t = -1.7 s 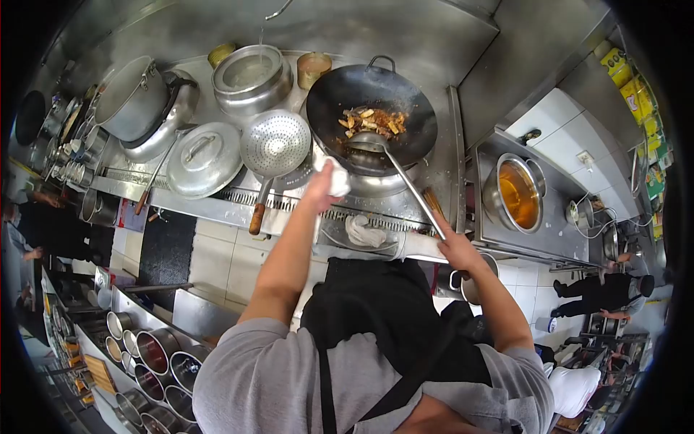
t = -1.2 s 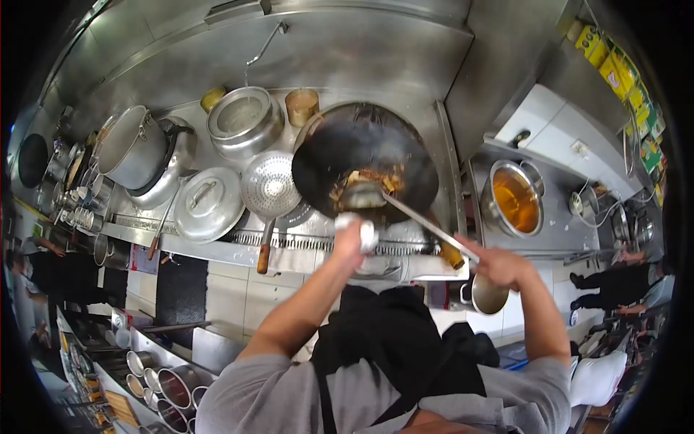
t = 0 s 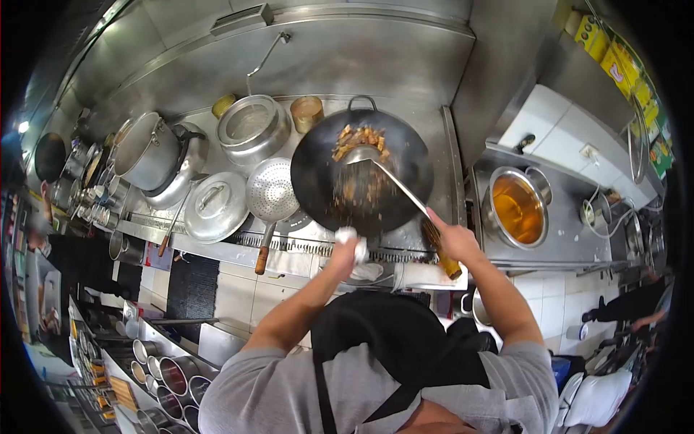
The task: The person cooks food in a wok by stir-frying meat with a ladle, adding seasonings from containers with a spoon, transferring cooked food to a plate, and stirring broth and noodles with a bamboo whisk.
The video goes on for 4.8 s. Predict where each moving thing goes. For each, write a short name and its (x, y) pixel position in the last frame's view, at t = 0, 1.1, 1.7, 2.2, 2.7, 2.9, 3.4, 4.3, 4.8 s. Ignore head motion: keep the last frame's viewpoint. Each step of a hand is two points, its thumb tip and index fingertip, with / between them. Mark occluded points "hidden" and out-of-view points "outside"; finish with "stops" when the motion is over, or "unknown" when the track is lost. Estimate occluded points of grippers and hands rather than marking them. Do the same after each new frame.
black wok: (361, 171) (363, 204) (349, 191) (344, 199) (338, 162) (352, 188) (364, 168) (360, 157) (360, 157)
long steel ladle with wooden handle: (397, 182) (414, 197) (418, 196) (409, 202) (357, 207) (360, 209) (413, 195) (344, 213) outside
small white folded cloth: (354, 244) (362, 277) (321, 243) (313, 243) (336, 227) (338, 241) (329, 244) (274, 317) outside
stir-fried meat pieces: (361, 146) (364, 148) (339, 180) (335, 181) (327, 148) (334, 176) (381, 159) (270, 189) outside
left hand: (358, 237)/(359, 236) (369, 267)/(369, 266) (320, 233)/(325, 234) (308, 232)/(317, 235) (341, 224)/(340, 220) (342, 232)/(345, 235) (340, 250)/(321, 233) (262, 309)/(274, 304) outside
right hand: (447, 239)/(432, 208) (478, 262)/(464, 228) (442, 299)/(449, 255) (427, 294)/(438, 247) (379, 252)/(380, 228) (378, 222)/(381, 233) (440, 228)/(432, 212) (416, 231)/(381, 217) (350, 407)/(321, 413)

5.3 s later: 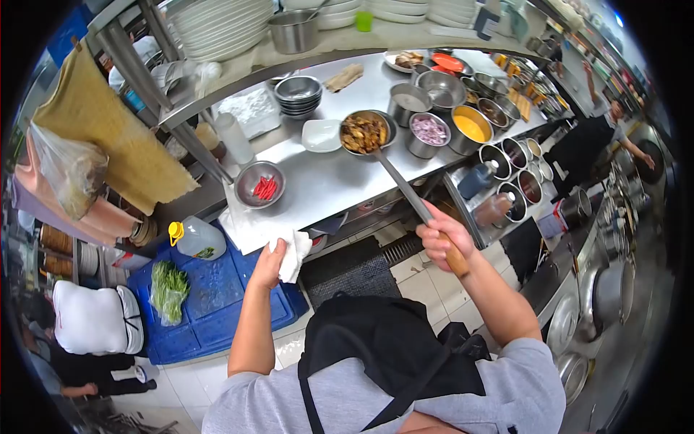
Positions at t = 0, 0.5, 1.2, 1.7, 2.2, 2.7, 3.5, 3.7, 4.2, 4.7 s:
long steel ladle with wooden handle: (401, 184) (361, 157) (359, 143) (477, 249) (551, 428) (549, 431) (582, 398) (581, 416) outside outside
small white folded cloth: (293, 253) (314, 281) (317, 276) (370, 267) (460, 312) (512, 322) (509, 307) (501, 314) (542, 349) (506, 360)
stir-fried meat pieces: (363, 132) (323, 127) (323, 136) (323, 136) hidden hidden hidden hidden hidden hidden
left hand: (279, 235)/(291, 233) (313, 271)/(315, 270) (320, 265)/(319, 263) (389, 266)/(385, 268) (476, 325)/(470, 320) (525, 335)/(521, 330) (521, 322)/(517, 318) (513, 327)/(509, 323) (547, 352)/(550, 353) (509, 362)/(520, 364)
right hand: (434, 219)/(419, 198) (385, 194)/(379, 166) (401, 190)/(387, 160) (482, 307)/(479, 293) (523, 430)/outside (536, 431)/(541, 431) (580, 402)/(578, 403) (574, 424)/(575, 421) outside outside

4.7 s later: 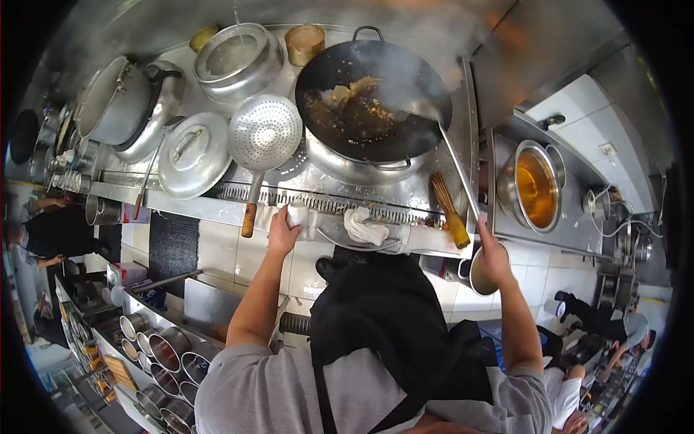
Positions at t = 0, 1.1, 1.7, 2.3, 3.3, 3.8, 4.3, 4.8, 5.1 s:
long steel ladle with wooden handle: (455, 163) (235, 55) (259, 9) (452, 119) (407, 130) (377, 144) (299, 79) (328, 57) (314, 50)
perforated steel skimmer with wooden handle: (265, 136) (255, 138) (233, 104) (403, 75) (256, 132) (219, 76) stops
bamboo whisk brush: (450, 212) (450, 212) (450, 212) (450, 212) (450, 212) (450, 212) (470, 199) (383, 112) (377, 121)
left hand: (300, 228)/(286, 206) (251, 212)/(259, 217) (231, 225)/(233, 209) (386, 136)/(380, 133) (269, 225)/(260, 211) (392, 187)/(397, 146) (238, 61)/(234, 67) (327, 13)/(323, 13) (315, 0)/outside
right hand: (486, 250)/(484, 217) (247, 85)/(249, 72) (308, 20)/(304, 22) (468, 163)/(455, 146) (444, 181)/(436, 156) (459, 183)/(422, 180) (477, 220)/(467, 214) (413, 134)/(412, 122) (398, 143)/(391, 120)

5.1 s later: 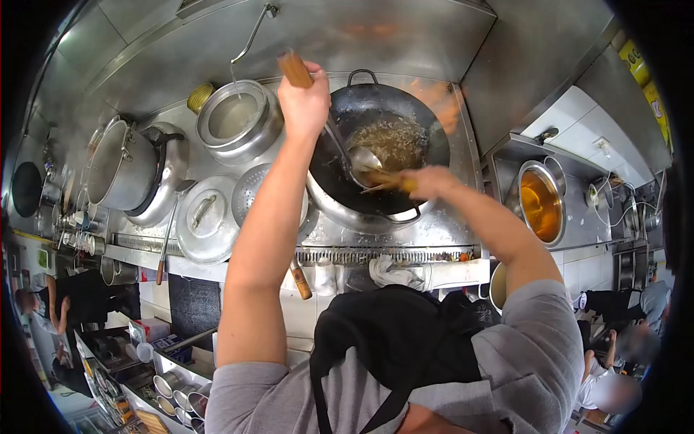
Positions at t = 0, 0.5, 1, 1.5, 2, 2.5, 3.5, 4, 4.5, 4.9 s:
long steel ladle with wooden handle: (335, 137) (371, 152) (292, 167) (387, 164) (513, 272) (476, 257) stops
small white folded cloth: (324, 280) (324, 280) (324, 280) (324, 280) (324, 280) (324, 280) (330, 267) (393, 217) (370, 223) (345, 209)
bamboo whisk brush: (391, 180) (415, 133) (394, 160) (467, 205) (533, 260) (460, 196) (365, 119) (376, 132) (389, 143) (412, 165)
left hand: (323, 76)/(320, 74) (416, 207)/(426, 198) (232, 184)/(244, 197) (275, 142)/(295, 155) (501, 309)/(507, 310) (350, 274)/(337, 261) (321, 260)/(330, 259) (391, 209)/(386, 211) (371, 217)/(363, 216) (350, 210)/(341, 201)
right hand: (413, 197)/(402, 174) (437, 152)/(431, 135) (410, 185)/(408, 153) (480, 236)/(481, 202) (531, 294)/(543, 265) (486, 228)/(481, 195) (375, 140)/(379, 127) (386, 142)/(388, 132) (396, 148)/(399, 139) (433, 166)/(430, 156)

